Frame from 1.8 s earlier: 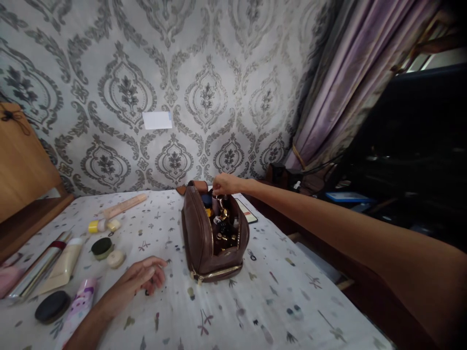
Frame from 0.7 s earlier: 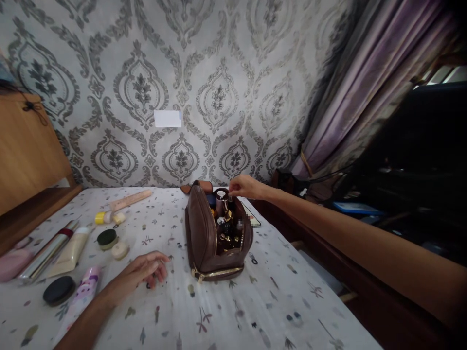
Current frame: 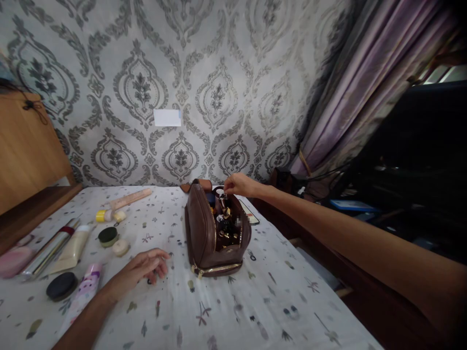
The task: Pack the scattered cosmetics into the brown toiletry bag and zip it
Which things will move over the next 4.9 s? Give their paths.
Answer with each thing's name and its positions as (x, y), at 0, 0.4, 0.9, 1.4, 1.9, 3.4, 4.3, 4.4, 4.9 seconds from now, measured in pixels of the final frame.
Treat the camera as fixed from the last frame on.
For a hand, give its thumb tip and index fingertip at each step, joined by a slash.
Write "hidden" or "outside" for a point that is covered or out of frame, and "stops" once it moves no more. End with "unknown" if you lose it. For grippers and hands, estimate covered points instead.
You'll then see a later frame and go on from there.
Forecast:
right hand: (228, 192)/(225, 194) (230, 191)/(227, 194) (228, 192)/(226, 194) (219, 199)/(221, 196) (221, 201)/(222, 198) (228, 198)/(227, 195) (219, 202)/(221, 202) (219, 202)/(220, 201) (220, 195)/(224, 200)

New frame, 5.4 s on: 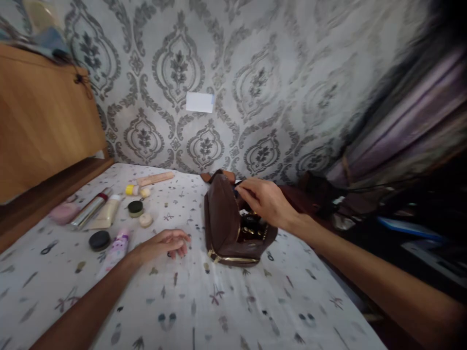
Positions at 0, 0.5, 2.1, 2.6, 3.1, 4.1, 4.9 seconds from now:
clear pink lip gloss tube: hidden hidden hidden hidden hidden (173, 220) (172, 230)
left hand: (186, 240)/(190, 244) (181, 229)/(184, 233) (77, 195)/(72, 197) unknown
right hand: (237, 189)/(239, 198) (176, 235)/(174, 248) (173, 237)/(167, 245) (173, 240)/(167, 244) (173, 237)/(169, 245) (168, 236)/(171, 236) (179, 228)/(181, 223)

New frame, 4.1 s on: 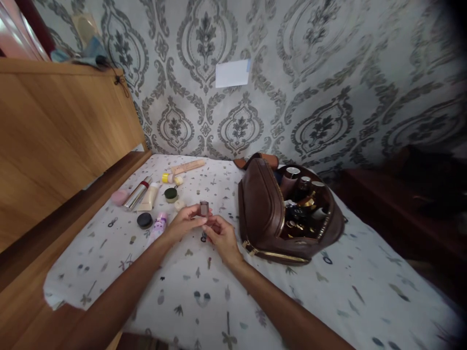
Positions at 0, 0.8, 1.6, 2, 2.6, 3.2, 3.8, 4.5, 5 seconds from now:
clear pink lip gloss tube: (204, 209) (206, 218) (205, 214) (257, 177) (268, 170) (284, 156) hidden hidden hidden
left hand: (208, 218)/(211, 212) (207, 223)/(207, 219) (206, 219)/(204, 210) (209, 221)/(210, 217) (211, 218)/(206, 231) (213, 219)/(207, 232) stops
right hand: (201, 223)/(205, 224) (212, 217)/(214, 211) (213, 214)/(216, 212) (272, 174)/(271, 169) (283, 155)/(284, 159) (298, 156)/(296, 145) (290, 178)/(286, 176) (288, 190)/(289, 195) (286, 169)/(290, 177)

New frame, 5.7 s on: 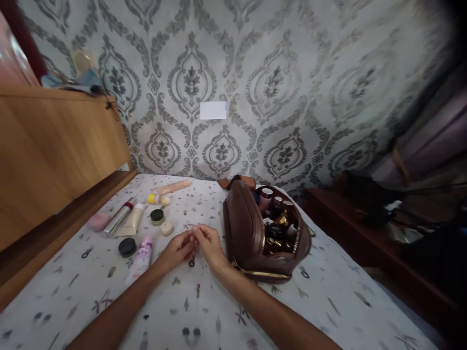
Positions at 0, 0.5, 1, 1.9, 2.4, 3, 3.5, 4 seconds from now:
peach cosmetic tube: (174, 187) (174, 187) (182, 184) (195, 221) (190, 226) stops
left hand: (199, 241)/(196, 244) (195, 239)/(196, 230) (185, 192)/(183, 185) (192, 221)/(198, 220) (144, 208)/(156, 200) (151, 204)/(159, 192) (153, 207)/(157, 198) (152, 206)/(156, 197)
right hand: (194, 227)/(192, 239) (198, 231)/(197, 243) (198, 230)/(195, 241) (205, 228)/(200, 232) stops

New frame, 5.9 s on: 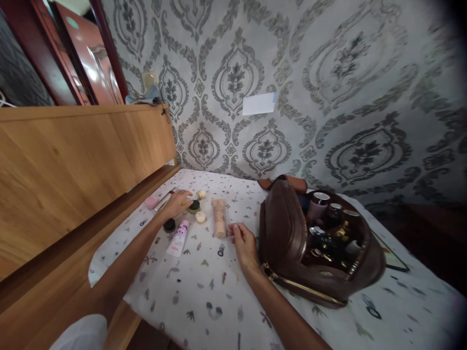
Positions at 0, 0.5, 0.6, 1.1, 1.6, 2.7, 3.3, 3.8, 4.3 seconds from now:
round pink case: (152, 201) (153, 198) (153, 197) (154, 194) (213, 211) (221, 223) (248, 225) (322, 182) hidden
right hand: (233, 224)/(228, 228) (234, 224)/(228, 228) (234, 224)/(228, 228) (233, 224)/(228, 229) (220, 231)/(224, 220) (215, 232)/(224, 216) (240, 235)/(249, 212) (317, 190)/(320, 171) unknown

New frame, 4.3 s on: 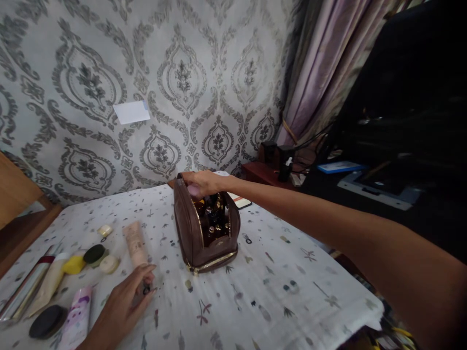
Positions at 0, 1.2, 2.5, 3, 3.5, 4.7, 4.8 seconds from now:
round pink case: hidden (193, 190) hidden hidden hidden (188, 199) (188, 199)
left hand: (150, 289)/(155, 269) (151, 290)/(158, 273) (154, 292)/(159, 278) (152, 289)/(159, 280) (152, 293)/(154, 285) (55, 271)/(66, 260) (65, 270)/(75, 259)

